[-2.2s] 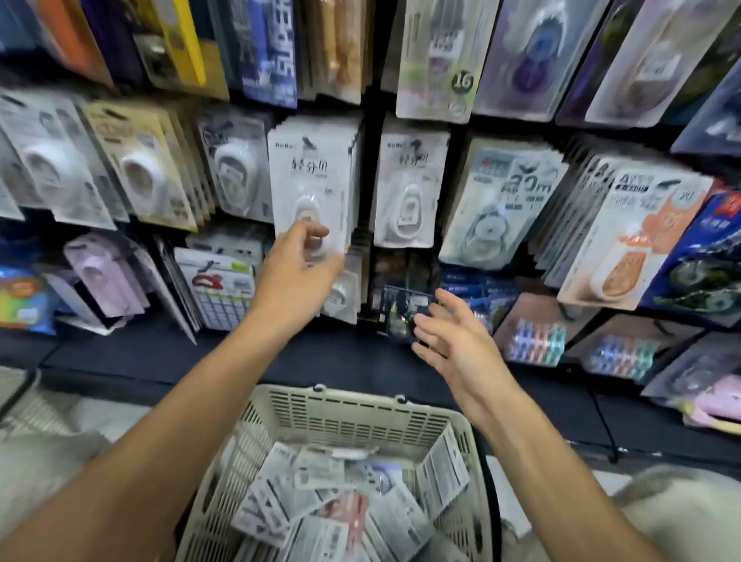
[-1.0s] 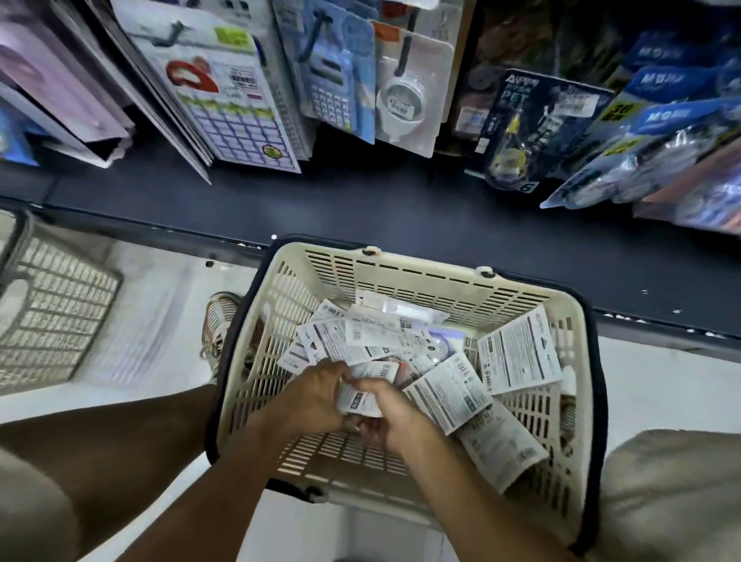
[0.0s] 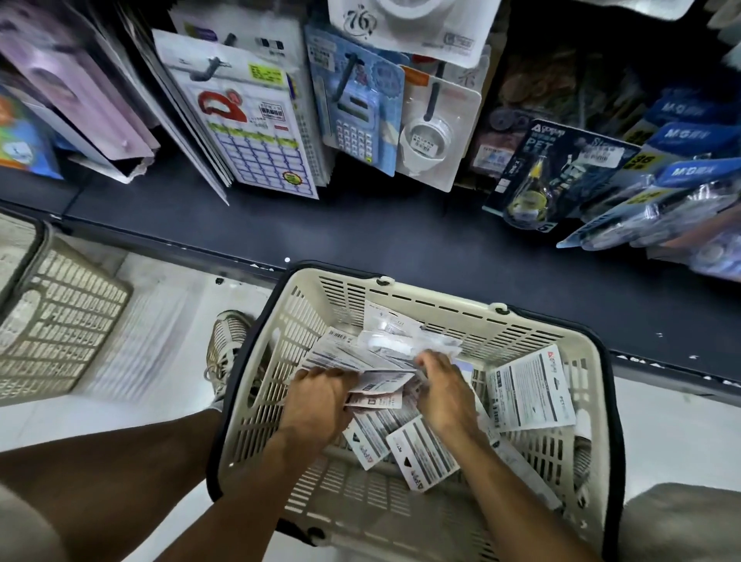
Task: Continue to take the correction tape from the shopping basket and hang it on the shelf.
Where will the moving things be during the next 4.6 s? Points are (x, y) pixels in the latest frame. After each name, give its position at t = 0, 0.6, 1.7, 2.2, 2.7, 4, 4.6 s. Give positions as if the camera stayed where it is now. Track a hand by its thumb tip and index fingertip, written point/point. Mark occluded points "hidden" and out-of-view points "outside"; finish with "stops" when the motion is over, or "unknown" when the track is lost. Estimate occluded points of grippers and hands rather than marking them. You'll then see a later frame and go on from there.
pink correction tape pack: (380, 381) (381, 428) hidden hidden hidden hidden hidden
left hand: (350, 401)/(361, 370) (333, 413)/(334, 386) unknown
right hand: (421, 389)/(414, 362) (436, 343)/(454, 339) unknown

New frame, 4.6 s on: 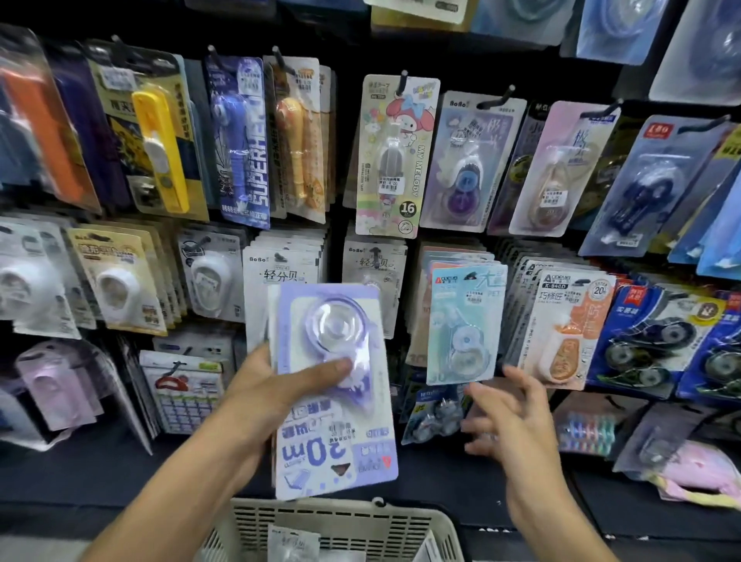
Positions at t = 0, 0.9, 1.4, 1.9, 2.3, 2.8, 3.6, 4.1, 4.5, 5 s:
purple 30m correction tape pack: (333, 388) (497, 342) (456, 303) (437, 281) (437, 281) (437, 281) (437, 281) (437, 281) hidden hidden
pink correction tape pack: (274, 371) (318, 373) (319, 378) (335, 374) (406, 387) (474, 338) (495, 341) (464, 306) (435, 327) (435, 327)
left hand: (361, 388)/(334, 349) (322, 335)/(326, 331) (324, 337)/(327, 331) (356, 364)/(343, 357) (380, 377)/(370, 340) (324, 367)/(306, 303) (320, 378)/(306, 308) (320, 382)/(308, 314) outside/(312, 546) outside
right hand: (466, 381)/(494, 362) (488, 376)/(480, 365) (437, 329)/(438, 345) (414, 338)/(412, 325) (411, 404)/(430, 403) (494, 362)/(491, 365) (519, 359)/(519, 356) (472, 350)/(479, 356) outside outside

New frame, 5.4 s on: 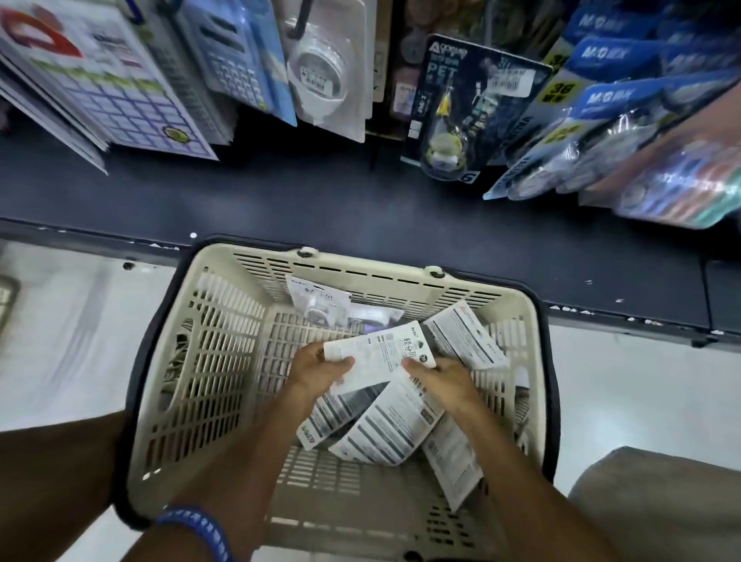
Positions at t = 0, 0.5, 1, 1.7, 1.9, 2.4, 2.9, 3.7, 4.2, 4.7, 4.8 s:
green correction tape pack: (330, 415) (330, 415) (330, 415) (336, 404) (338, 385) (354, 412) (338, 386) (299, 403) (290, 396) (309, 394) (311, 398)
light blue correction tape pack: (391, 423) (393, 426) (381, 349) (400, 398) (415, 368) (416, 432) (365, 459) hidden hidden hidden hidden
purple 30m correction tape pack: hidden (405, 364) (405, 364) (405, 364) (405, 364) (405, 364) (405, 364) (405, 364) (362, 388) (353, 385) (328, 362)
white correction tape pack: (379, 356) (372, 397) (370, 347) hidden hidden hidden hidden hidden hidden hidden hidden
left hand: (352, 366)/(344, 353) (354, 439)/(361, 387) (378, 379)/(362, 351) (332, 404)/(335, 344) (324, 383)/(337, 362) (369, 322)/(355, 344) (354, 374)/(339, 358) (317, 395)/(282, 364) (312, 386)/(276, 358) (347, 393)/(306, 326) (360, 381)/(320, 299)
right hand: (402, 364)/(404, 369) (398, 393)/(398, 369) (353, 353)/(362, 341) (392, 385)/(398, 362) (407, 367)/(413, 334) (383, 371)/(379, 360) (345, 340)/(337, 342) (377, 369)/(397, 320) (365, 387)/(397, 347) (386, 331)/(381, 381) (388, 320)/(387, 357)

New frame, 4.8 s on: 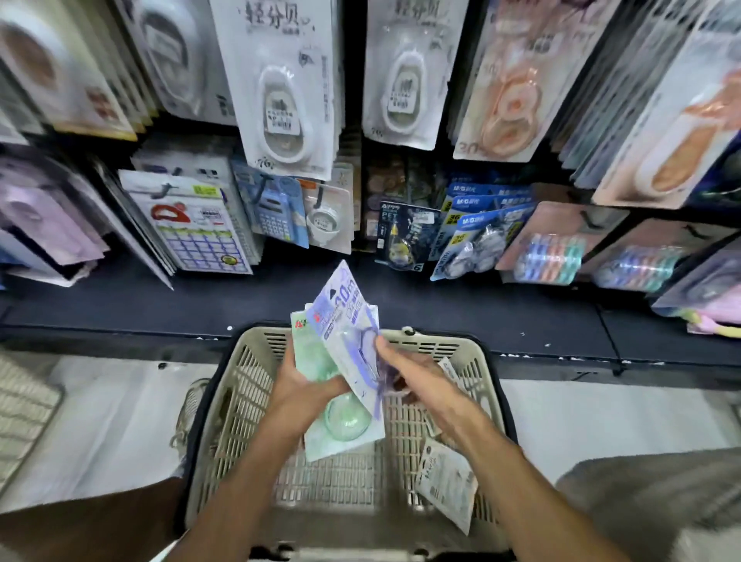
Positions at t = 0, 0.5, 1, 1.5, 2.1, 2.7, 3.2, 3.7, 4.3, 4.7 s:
green correction tape pack: (333, 400) (403, 55) (440, 33) outside outside outside outside outside outside hidden
light blue correction tape pack: hidden hidden hidden hidden (419, 162) (413, 127) (415, 238) (592, 100) (547, 131) (499, 86)
purple 30m correction tape pack: (350, 336) (511, 204) (647, 79) (572, 91) (572, 91) (572, 91) hidden hidden hidden hidden
white correction tape pack: hidden hidden hidden hidden (380, 179) (344, 157) (434, 86) (350, 103) (369, 85) (466, 101)
left hand: (363, 387)/(333, 343) (422, 152)/(384, 73) (433, 106)/(375, 57) (467, 104)/(406, 21) (469, 111)/(415, 44) (416, 81)/(375, 20) (455, 169)/(451, 86) (361, 55)/(353, 40) (369, 49)/(361, 25) (457, 77)/(449, 60)
right hand: (376, 337)/(379, 377) (559, 182)/(527, 175) (641, 143)/(617, 145) (574, 179)/(578, 185) (557, 102)/(542, 105) (642, 81)/(668, 55) (487, 215)/(518, 61) (653, 122)/(622, 111) (548, 178)/(523, 207) (502, 151)/(509, 129)

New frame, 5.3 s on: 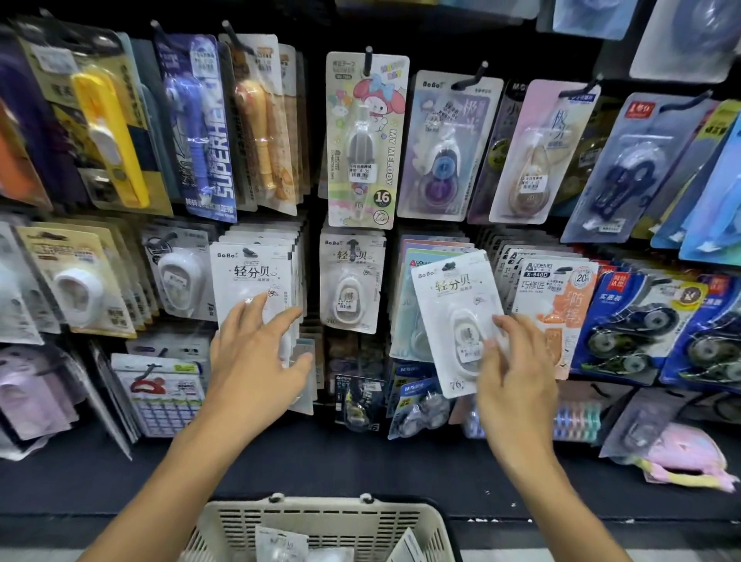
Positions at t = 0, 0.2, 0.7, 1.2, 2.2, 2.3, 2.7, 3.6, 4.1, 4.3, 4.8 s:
white correction tape pack: (463, 323) (452, 310) stops
purple 30m correction tape pack: hidden hidden outside outside (361, 561) outside outside outside outside outside outside
white correction tape pack: (281, 546) (281, 546) (281, 546) (281, 546) (281, 546) (281, 546) (281, 546) outside outside outside outside
left hand: (308, 348)/(298, 300) (309, 349)/(300, 301) (345, 513)/(355, 491) outside outside outside outside outside outside outside outside
right hand: (490, 342)/(483, 322) (438, 368)/(424, 325) (382, 496)/(370, 474) outside (375, 555)/(389, 555) outside outside (275, 561)/outside outside outside outside

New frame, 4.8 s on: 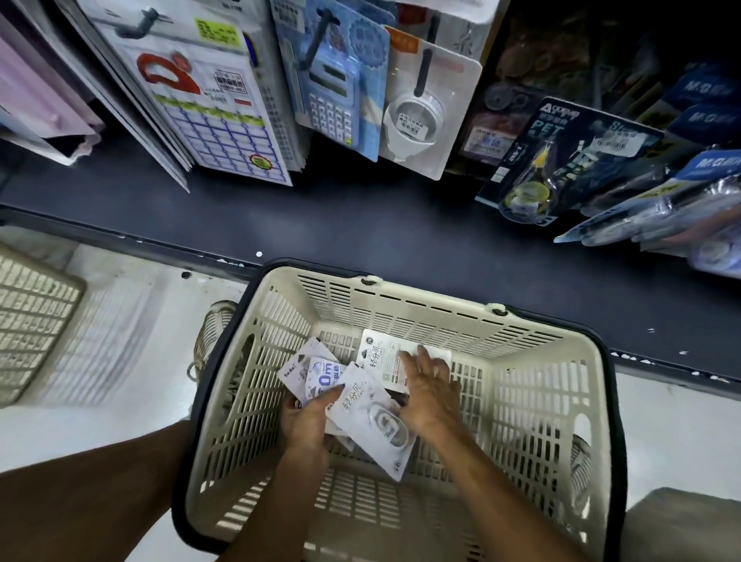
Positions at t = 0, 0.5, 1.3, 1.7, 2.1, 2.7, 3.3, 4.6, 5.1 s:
white correction tape pack: (299, 369) (330, 340) hidden hidden hidden hidden hidden hidden hidden
purple 30m correction tape pack: (325, 380) (379, 382) hidden hidden hidden hidden (467, 132) hidden hidden
white correction tape pack: (373, 421) (367, 418) hidden hidden hidden hidden (441, 499) (698, 212) hidden
white correction tape pack: (397, 362) (424, 371) hidden hidden hidden hidden hidden hidden hidden
left hand: (344, 390)/(319, 381) (330, 373)/(329, 372) unknown
right hand: (396, 411)/(404, 348) (442, 372)/(430, 371) unknown

